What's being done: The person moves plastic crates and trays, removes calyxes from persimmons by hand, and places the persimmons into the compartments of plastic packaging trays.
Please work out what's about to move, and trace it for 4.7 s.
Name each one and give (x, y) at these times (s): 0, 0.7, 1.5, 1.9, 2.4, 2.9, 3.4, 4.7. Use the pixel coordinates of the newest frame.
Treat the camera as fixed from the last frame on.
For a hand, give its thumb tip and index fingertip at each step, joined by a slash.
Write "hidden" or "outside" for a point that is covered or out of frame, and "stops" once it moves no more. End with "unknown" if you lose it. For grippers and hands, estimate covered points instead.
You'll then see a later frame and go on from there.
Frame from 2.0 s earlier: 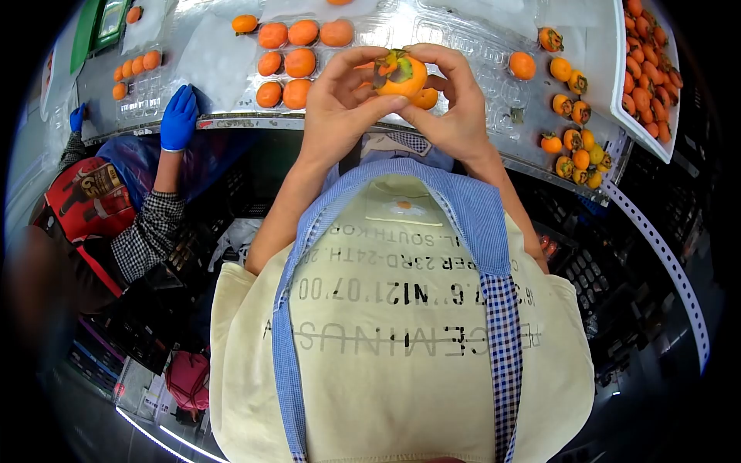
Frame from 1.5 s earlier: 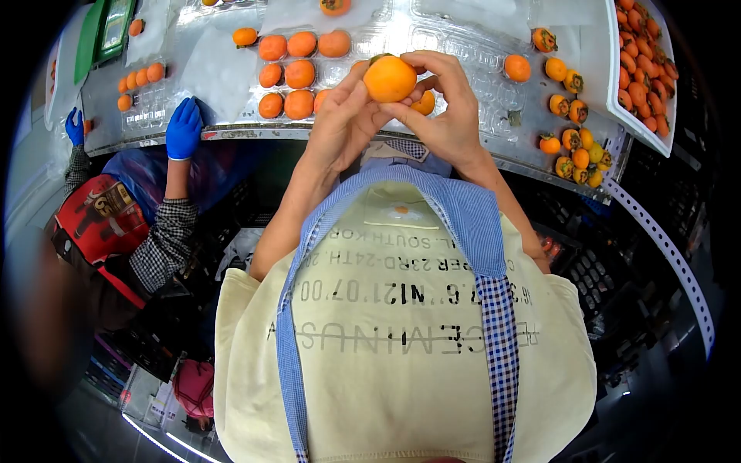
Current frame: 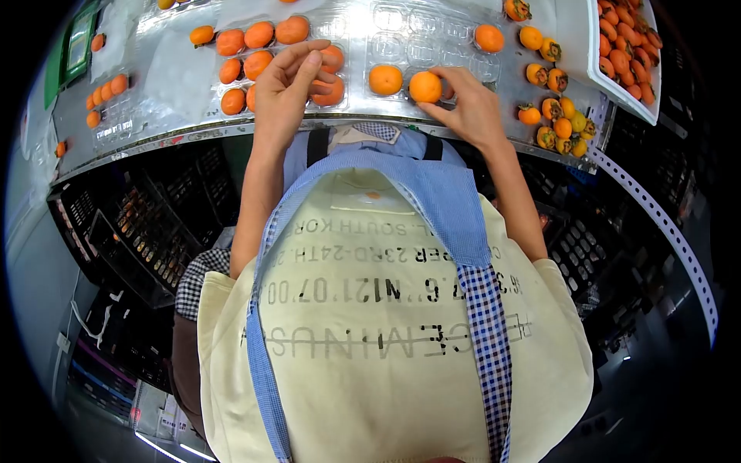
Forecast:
yellow-orange persimmon: (425, 87) (420, 82) (392, 77) (393, 83) (392, 84) (389, 83) (398, 94) (412, 81)
left hand: (317, 55)/(326, 45) (307, 58)/(314, 47) (369, 71)/(391, 58) (377, 81)/(390, 61) (373, 80)/(386, 62) (371, 73)/(385, 72) (391, 89)/(392, 78) (291, 110)/(288, 78)
right hand: (427, 105)/(436, 73) (420, 98)/(429, 69) (416, 98)/(414, 52) (408, 91)/(401, 59) (407, 94)/(400, 61) (387, 101)/(397, 61) (400, 114)/(406, 69) (410, 85)/(414, 59)

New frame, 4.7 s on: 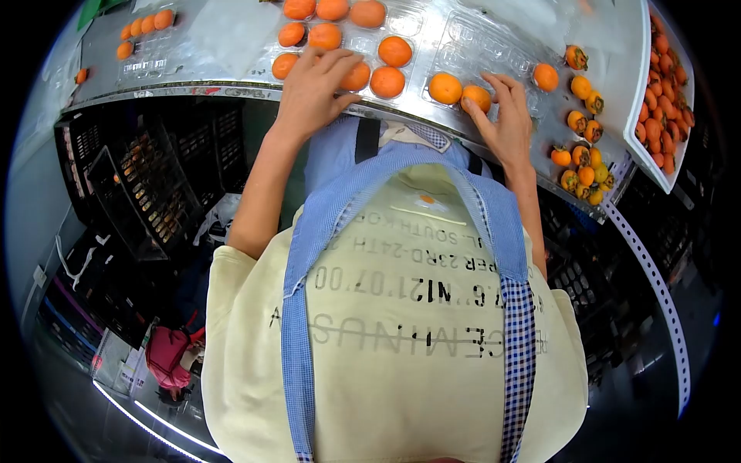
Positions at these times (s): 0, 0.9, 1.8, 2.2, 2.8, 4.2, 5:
red-orange persimmon with green calyx: (353, 75) (414, 63) (447, 65) (437, 53) (446, 73) hidden hidden
left hand: (351, 91)/(361, 58) (381, 45)/(424, 53) (410, 48)/(442, 66) (440, 80)/(414, 23) (437, 98)/(437, 54) (287, 55)/(277, 41) (328, 42)/(309, 26)
right hand: (473, 101)/(483, 79) (416, 101)/(435, 39) (444, 83)/(446, 48) (455, 86)/(449, 50) (449, 86)/(443, 61) (461, 20)/(458, 7) (388, 67)/(383, 58)

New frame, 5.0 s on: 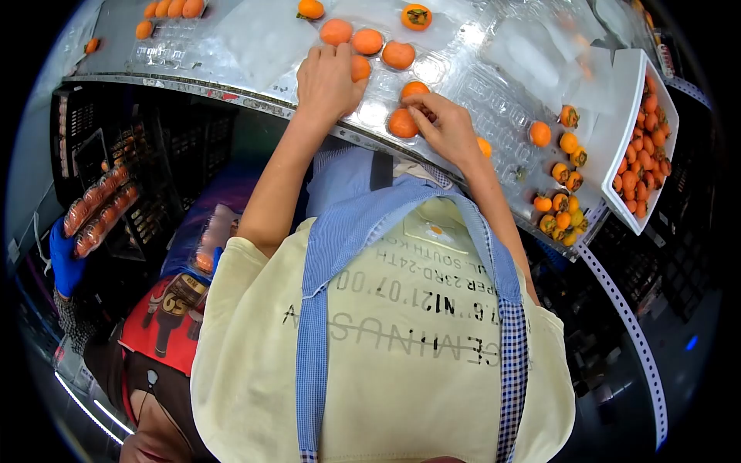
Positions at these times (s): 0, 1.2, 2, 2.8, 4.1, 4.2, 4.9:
red-orange persimmon: (355, 68) (555, 109) (645, 135) hidden hidden hidden hidden
red-orange persimmon: (346, 99) (346, 99) (346, 99) (344, 100) (639, 154) (649, 191) (639, 199)
left hand: (361, 76)/(347, 55) (475, 146)/(483, 84) (396, 93)/(400, 76) (350, 116)/(344, 83) (377, 83)/(399, 85) (376, 84)/(390, 84) (292, 83)/(287, 76)
right hand: (415, 112)/(410, 103) (568, 124)/(565, 102) (642, 125)/(647, 131) (520, 97)/(520, 87) (631, 151)/(644, 152) (644, 178)/(656, 190) (631, 181)/(642, 187)

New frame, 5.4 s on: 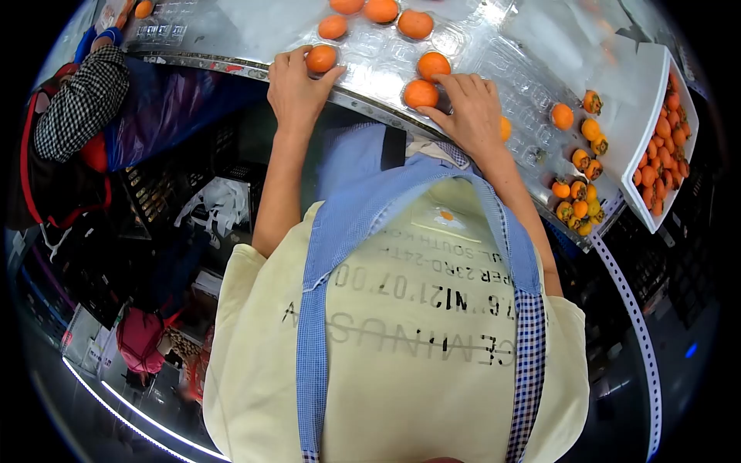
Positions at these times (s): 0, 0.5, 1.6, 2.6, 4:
small red-orange persimmon: (321, 58) (310, 52) (601, 86) hidden hidden
round red-orange persimmon: (420, 95) (421, 96) (581, 110) hidden hidden
left hand: (339, 69)/(310, 51) (305, 50)/(304, 53) (489, 111)/(502, 75) (473, 78)/(483, 75) (406, 66)/(405, 44)
right hand: (426, 109)/(438, 80) (418, 109)/(430, 82) (619, 98)/(600, 79) (685, 115)/(690, 106) (460, 57)/(445, 52)

